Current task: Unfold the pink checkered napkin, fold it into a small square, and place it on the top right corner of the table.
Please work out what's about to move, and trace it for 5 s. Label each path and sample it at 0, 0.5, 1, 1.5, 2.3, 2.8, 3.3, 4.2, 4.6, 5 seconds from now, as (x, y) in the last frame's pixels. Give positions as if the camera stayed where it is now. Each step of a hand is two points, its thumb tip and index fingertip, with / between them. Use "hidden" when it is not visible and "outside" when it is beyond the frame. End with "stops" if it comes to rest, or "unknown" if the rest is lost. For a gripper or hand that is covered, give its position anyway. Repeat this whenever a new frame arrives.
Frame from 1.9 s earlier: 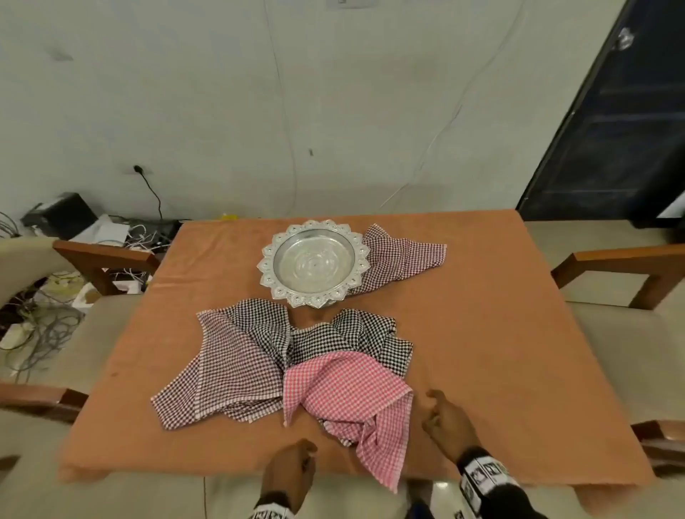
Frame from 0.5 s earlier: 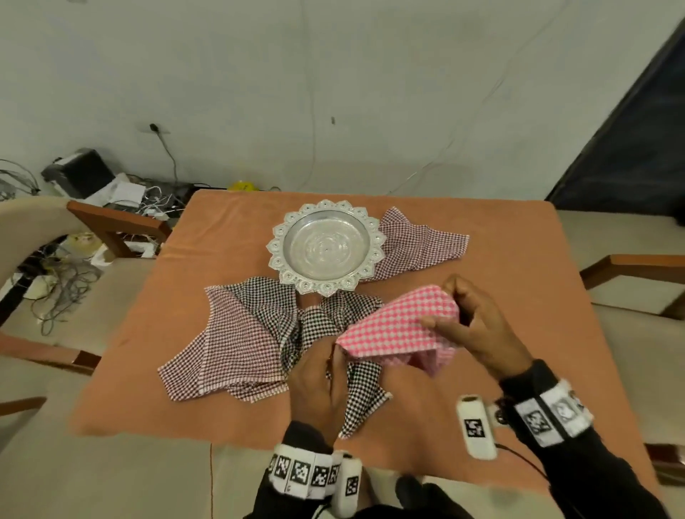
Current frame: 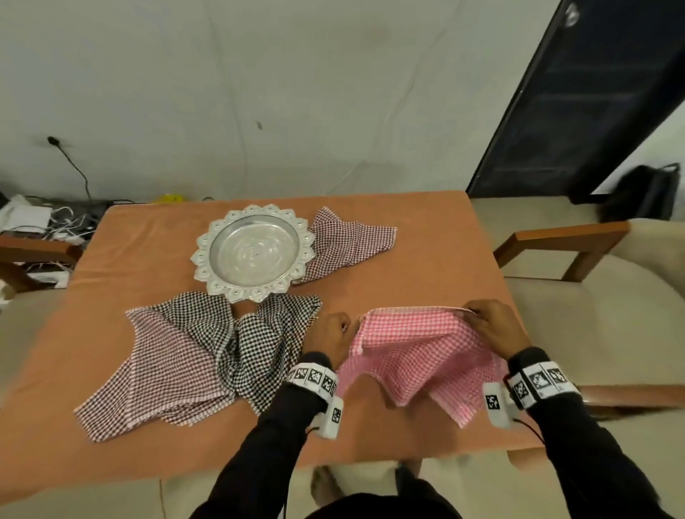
pink checkered napkin: (412, 351) (460, 326) (476, 339) (435, 337) (426, 345) (432, 342) (432, 361) stops
black and white checkered napkin: (273, 342) (273, 342) (273, 342) (273, 342) (256, 340) (256, 353) stops
left hand: (364, 315)/(346, 337) (393, 329)/(390, 328) (388, 328)/(388, 342) (335, 299)/(332, 298) (298, 367)/(286, 346) (356, 385)/(346, 399) (349, 426)/(338, 434) (390, 322)/(376, 303) (388, 335)/(347, 312) (386, 334)/(345, 312)
right hand: (459, 314)/(464, 328) (529, 300)/(513, 298) (595, 298)/(588, 297) (504, 279)/(508, 273) (509, 381)/(536, 375) (534, 387)/(537, 388) (546, 411)/(547, 413) (394, 323)/(394, 303) (449, 320)/(460, 299) (482, 320)/(494, 300)

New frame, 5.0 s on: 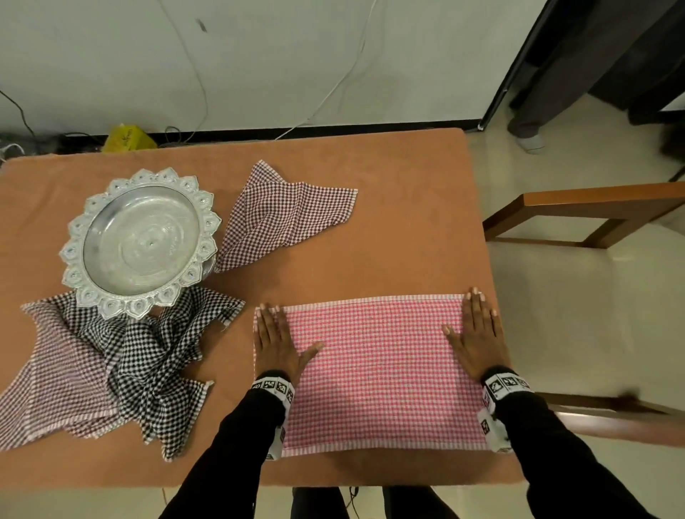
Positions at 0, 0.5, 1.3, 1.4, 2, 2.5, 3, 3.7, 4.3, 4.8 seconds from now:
pink checkered napkin: (378, 372) (378, 372) (378, 372) (378, 372) (378, 372) (375, 372) (376, 387) (378, 405) stops
left hand: (321, 340)/(275, 309) (334, 361)/(317, 331) (293, 416)/(269, 378) (293, 418)/(268, 379) (277, 366)/(275, 338) (270, 320)/(270, 312) (256, 345)/(252, 344) (258, 464)/(258, 455) (258, 467)/(259, 457) (257, 472)/(259, 461)
right hand: (447, 325)/(469, 296) (405, 352)/(427, 320) (455, 396)/(477, 362) (459, 397)/(483, 363) (472, 360)/(478, 335) (463, 305)/(467, 294) (490, 326)/(498, 328) (508, 446)/(506, 439) (513, 460)/(510, 452) (507, 481)/(506, 462)

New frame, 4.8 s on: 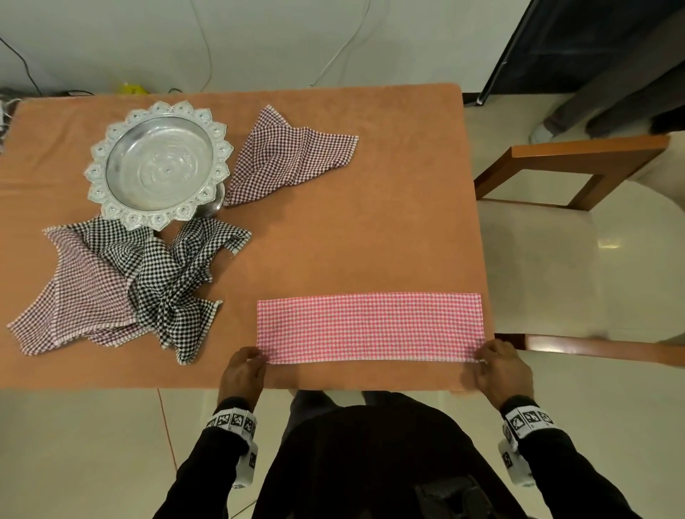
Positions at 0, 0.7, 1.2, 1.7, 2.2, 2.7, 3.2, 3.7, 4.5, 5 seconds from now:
pink checkered napkin: (370, 327) (371, 327) (371, 327) (371, 327) (371, 327) (372, 328) (345, 331) (319, 329) (312, 329) (347, 323)
left hand: (262, 378)/(264, 369) (342, 329)/(337, 297) (298, 333)/(276, 303) (301, 331)/(272, 299) (332, 342)/(328, 318) (331, 340)/(325, 311) (301, 353)/(300, 330) (264, 326)/(274, 333) (264, 338)/(253, 335) (295, 335)/(290, 327)
right hand: (481, 386)/(480, 370) (347, 327)/(354, 299) (432, 321)/(453, 292) (448, 318)/(464, 290) (462, 305)/(467, 295) (470, 321)/(475, 319) (425, 319)/(420, 318) (275, 334)/(272, 328) (363, 336)/(369, 334) (396, 332)/(399, 333)

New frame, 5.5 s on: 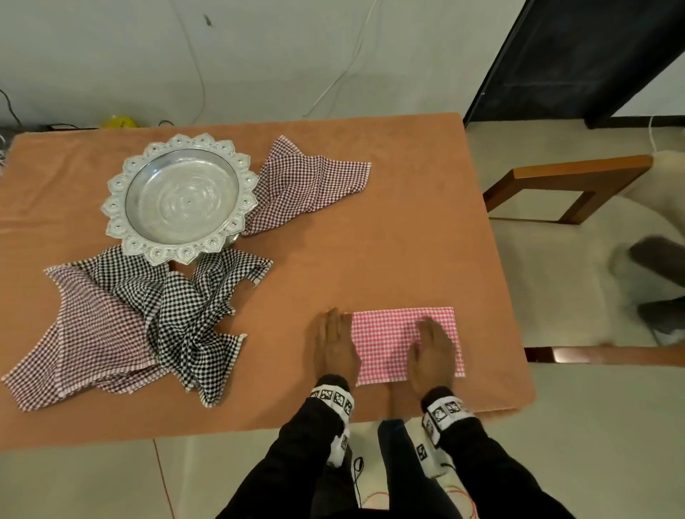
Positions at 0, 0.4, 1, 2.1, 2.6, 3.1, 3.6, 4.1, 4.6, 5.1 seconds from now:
pink checkered napkin: (398, 345) (398, 345) (398, 345) (396, 339) (371, 341) (372, 343) (372, 343) (372, 343) (374, 345) (382, 349)
left hand: (348, 339)/(349, 316) (363, 347)/(352, 316) (365, 347)/(352, 315) (366, 366)/(376, 340) (359, 356)/(356, 357) (346, 337)/(339, 337) (363, 348)/(350, 318) (368, 347)/(352, 316) (355, 371)/(340, 361) (372, 381)/(363, 380)
right hand: (417, 343)/(421, 326) (382, 340)/(395, 311) (431, 337)/(449, 308) (439, 350)/(436, 325) (361, 366)/(361, 329) (387, 360)/(385, 332) (364, 343)/(374, 312) (372, 344)/(393, 309) (397, 373)/(401, 363) (387, 362)/(391, 357)

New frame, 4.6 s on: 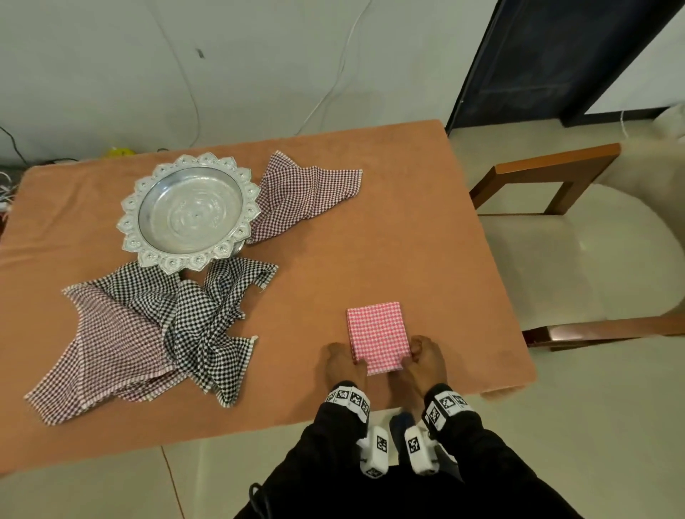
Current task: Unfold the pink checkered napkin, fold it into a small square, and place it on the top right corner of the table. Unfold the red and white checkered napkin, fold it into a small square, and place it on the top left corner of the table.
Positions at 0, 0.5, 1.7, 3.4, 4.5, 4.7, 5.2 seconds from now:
pink checkered napkin: (379, 337) (387, 337) (423, 139) stops
red and white checkered napkin: (296, 194) (296, 194) (296, 194) (333, 235) (355, 290) (358, 304) (318, 331)
left hand: (363, 363)/(348, 354) (380, 368)/(371, 368) (382, 247)/(361, 206) (352, 355)/(294, 341) (371, 369)/(371, 346) (364, 357)/(363, 352) (253, 313)/(245, 308)
right hand: (403, 362)/(406, 352) (393, 350)/(396, 346) (429, 150)/(435, 144) (377, 283)/(370, 284) (376, 360)/(375, 358) (388, 367)/(379, 362) (417, 322)/(413, 318)

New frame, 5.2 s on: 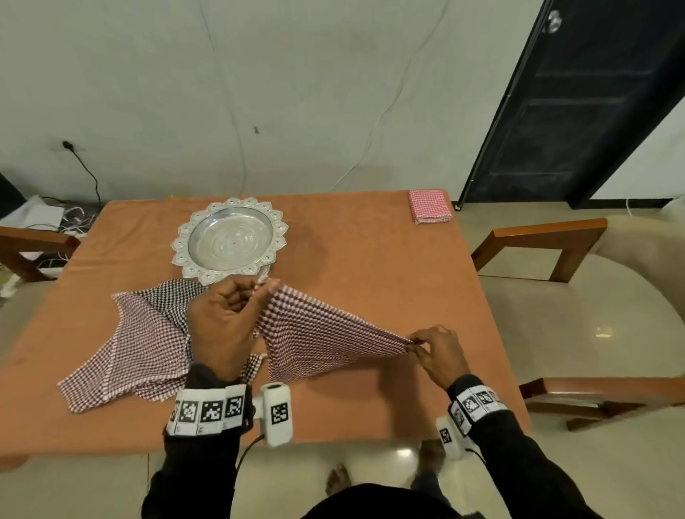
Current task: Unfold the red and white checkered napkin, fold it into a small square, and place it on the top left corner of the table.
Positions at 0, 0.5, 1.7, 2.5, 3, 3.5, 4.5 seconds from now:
red and white checkered napkin: (319, 337) (367, 301) (393, 355) stops
left hand: (272, 289)/(267, 285) (266, 246)/(261, 242) (291, 420)/(297, 411) (314, 391)/(314, 370) (365, 341)/(351, 314) (342, 333)/(319, 311) (367, 370)/(359, 350)
right hand: (409, 347)/(406, 343) (488, 279)/(490, 278) (507, 411)/(499, 406) (474, 388)/(479, 380) (353, 319)/(359, 303) (450, 318)/(465, 299) (371, 365)/(374, 342)

